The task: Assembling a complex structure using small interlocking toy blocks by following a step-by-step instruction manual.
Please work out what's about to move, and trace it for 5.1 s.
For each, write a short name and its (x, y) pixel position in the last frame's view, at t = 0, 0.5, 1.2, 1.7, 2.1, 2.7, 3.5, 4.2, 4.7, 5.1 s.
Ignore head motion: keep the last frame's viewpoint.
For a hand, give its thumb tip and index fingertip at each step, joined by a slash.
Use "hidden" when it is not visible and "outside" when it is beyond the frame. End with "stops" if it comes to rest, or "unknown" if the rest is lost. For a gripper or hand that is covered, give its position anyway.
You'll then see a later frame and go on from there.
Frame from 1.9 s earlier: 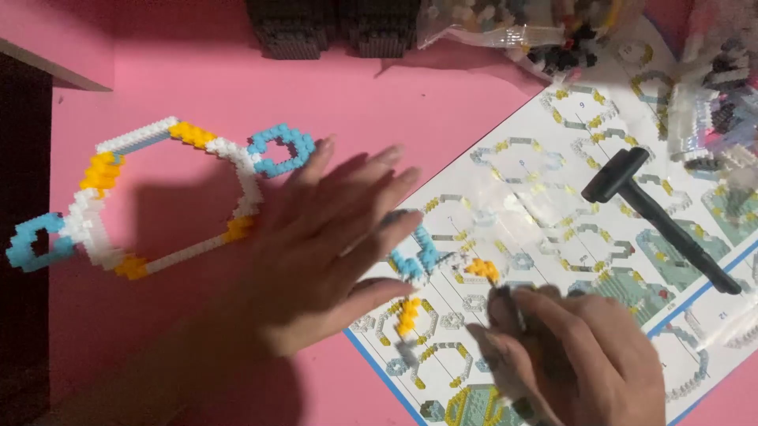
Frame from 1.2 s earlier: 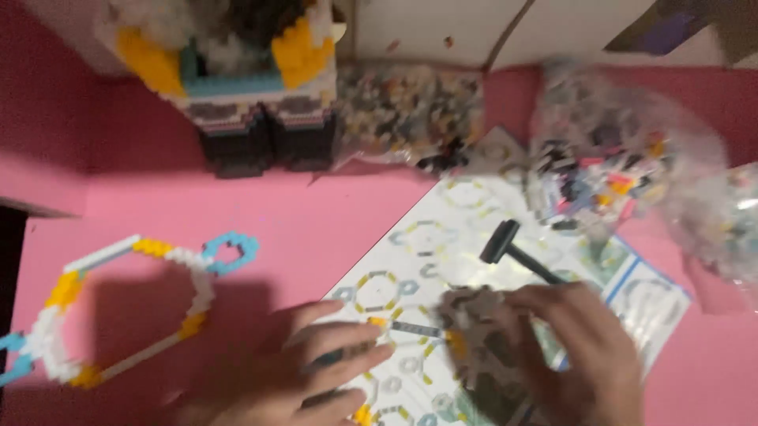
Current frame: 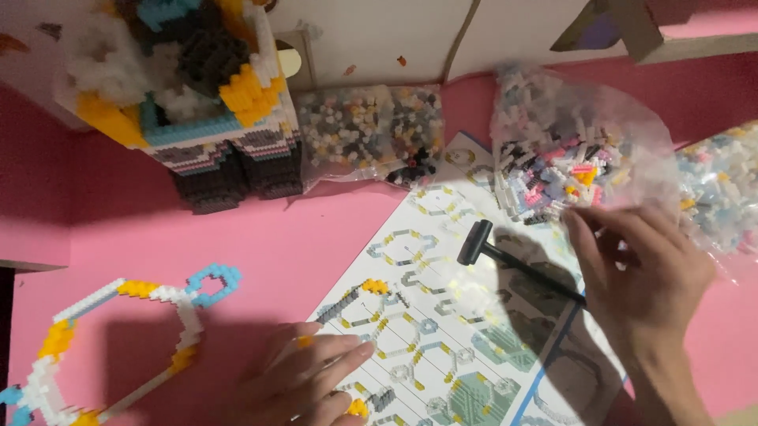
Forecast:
partial block ring with one blue loop: (353, 343) (353, 343) (353, 343) (353, 343) (334, 328) (355, 356) stops
tiny gray block: hidden hidden (526, 183) (424, 406) (426, 391) (404, 355) (368, 415) (366, 415) (365, 410) (363, 408)
left hand: (366, 409)/(339, 409) (337, 404)/(349, 370) (354, 407)/(340, 406) (359, 416)/(334, 395) (363, 382)/(341, 386) (349, 419)/(338, 425) (351, 409)/(351, 389) (352, 409)/(351, 389) (349, 406)/(353, 391) (353, 408)/(360, 383)
right hand: (564, 215)/(576, 216) (528, 186)/(534, 164) (511, 173)/(509, 170) (442, 415)/(431, 414) (426, 405)/(430, 393) (410, 363)/(403, 352) (379, 420)/(374, 407) (379, 423)/(375, 405) (382, 421)/(373, 403) (370, 423)/(370, 406)

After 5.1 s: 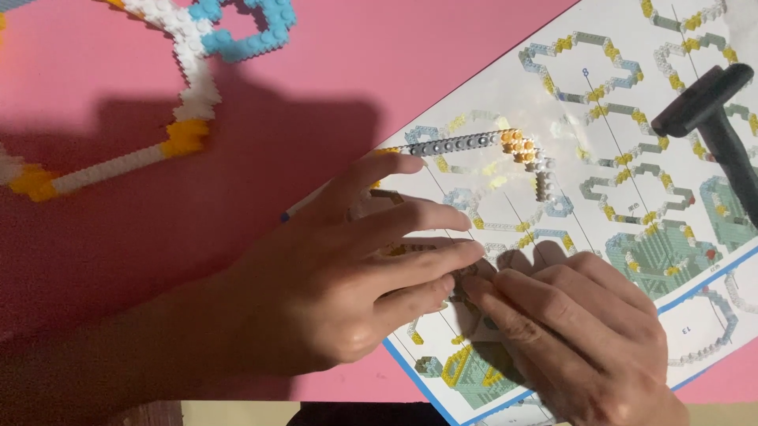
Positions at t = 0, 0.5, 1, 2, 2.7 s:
left hand: (459, 283)/(479, 254) (464, 284)/(464, 259) (463, 283)/(461, 259) (459, 285)/(471, 252) (456, 283)/(468, 253)
right hand: (461, 301)/(473, 285) (473, 299)/(477, 275) (490, 307)/(480, 286) stops

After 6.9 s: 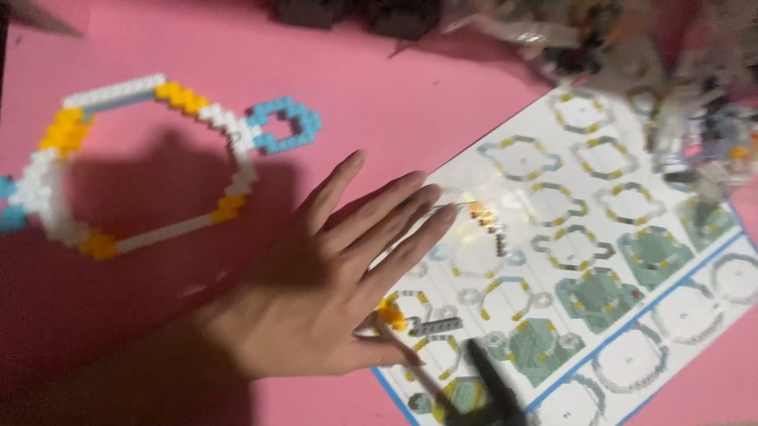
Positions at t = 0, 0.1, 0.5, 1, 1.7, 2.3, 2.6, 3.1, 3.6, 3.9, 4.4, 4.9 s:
partial block ring with one blue loop: (431, 263) (430, 266) (429, 313) (438, 290) (433, 273) (429, 262) stops
left hand: (416, 366)/(451, 210) (420, 362)/(455, 219) (412, 389)/(479, 278) (449, 348)/(462, 315) (436, 316)/(464, 295) (417, 302)/(460, 278) (428, 302)/(467, 280) (454, 340)/(438, 309) (421, 353)/(425, 276) (434, 413)/(452, 392) (474, 419)/(488, 400) outside

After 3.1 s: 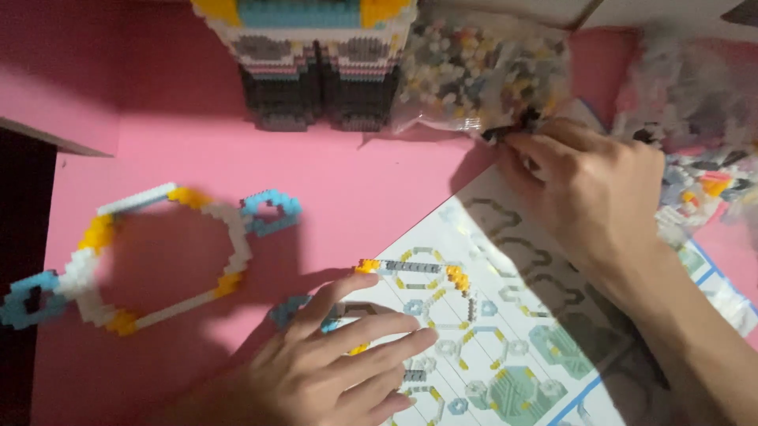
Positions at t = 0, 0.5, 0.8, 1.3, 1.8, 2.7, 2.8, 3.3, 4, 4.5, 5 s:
partial block ring with one blue loop: (406, 317) (406, 317) (406, 317) (406, 317) (406, 317) (400, 327) (396, 379) (444, 392) (476, 372) (462, 332) (490, 331)
tiny gray block: hidden hidden (452, 411) hidden hidden outside outside outside outside outside outside
left hand: (420, 395)/(407, 365) (385, 409)/(378, 341) outside outside outside (364, 378)/(337, 419) (356, 386)/(337, 406) outside outside outside/(465, 421) outside/(482, 406)
right hand: (503, 139)/(507, 145) (545, 345)/(528, 330) outside/(462, 421) outside outside outside outside outside outside outside outside

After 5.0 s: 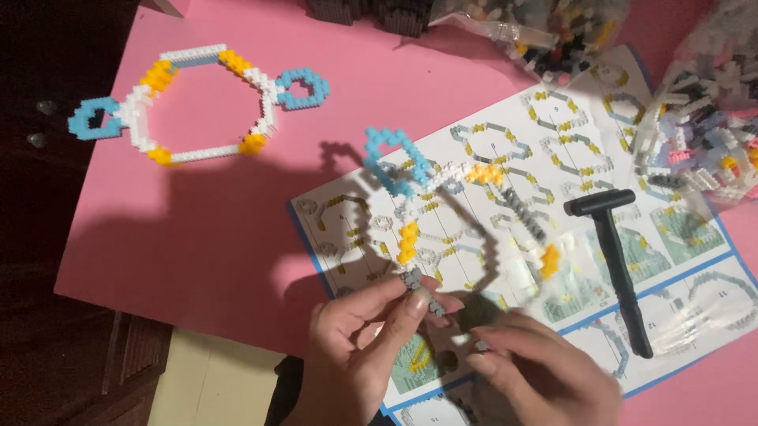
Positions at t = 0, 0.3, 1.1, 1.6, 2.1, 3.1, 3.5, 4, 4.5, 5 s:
partial block ring with one blue loop: (468, 231) (471, 281) (458, 285) (461, 290) (457, 287) stops
tiny gray block: (481, 346) (468, 345) (430, 343) (435, 355) (436, 348) (426, 354) (422, 348) stops
left hand: (421, 298)/(442, 293) (436, 313)/(458, 304) (432, 299)/(446, 316) (430, 312)/(442, 327) (427, 313)/(440, 328) (415, 303)/(429, 318) (415, 300)/(429, 316) stops
right hand: (470, 357)/(479, 341) (479, 370)/(494, 344) (434, 337)/(443, 321) (445, 344)/(454, 329) (442, 336)/(451, 322) (426, 327)/(434, 315) (413, 329)/(424, 318) (417, 327)/(428, 316) (419, 319)/(429, 309) (421, 317)/(431, 307)

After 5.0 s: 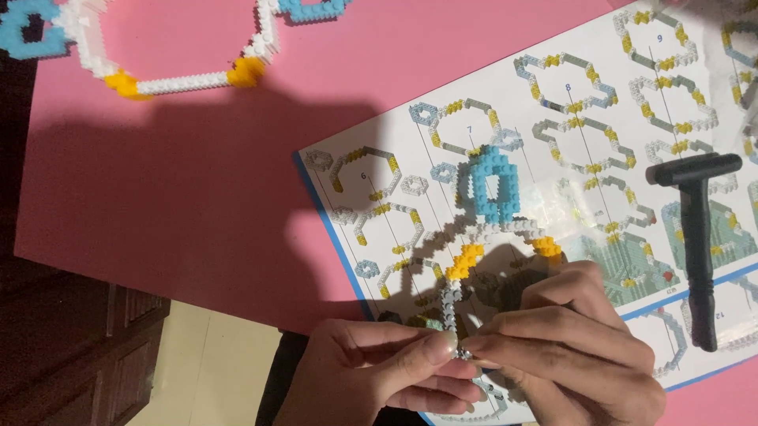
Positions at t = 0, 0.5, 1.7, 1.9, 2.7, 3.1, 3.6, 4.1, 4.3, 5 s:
left hand: (452, 296)/(462, 309) (452, 296)/(462, 309) (453, 303)/(461, 314) (451, 304)/(459, 314) (451, 303)/(457, 312) (451, 305)/(458, 314) (454, 309)/(459, 315) (466, 302)/(470, 309) (470, 305)/(473, 312) (471, 310)/(475, 314)
right hand: (465, 318)/(475, 303) (471, 308)/(479, 296) (502, 287)/(509, 277) (491, 287)/(499, 278) (488, 280)/(495, 271) (486, 277)/(492, 271) (526, 269)/(530, 262) (536, 266)/(541, 261) (529, 266)/(535, 260) (544, 256)/(549, 251)

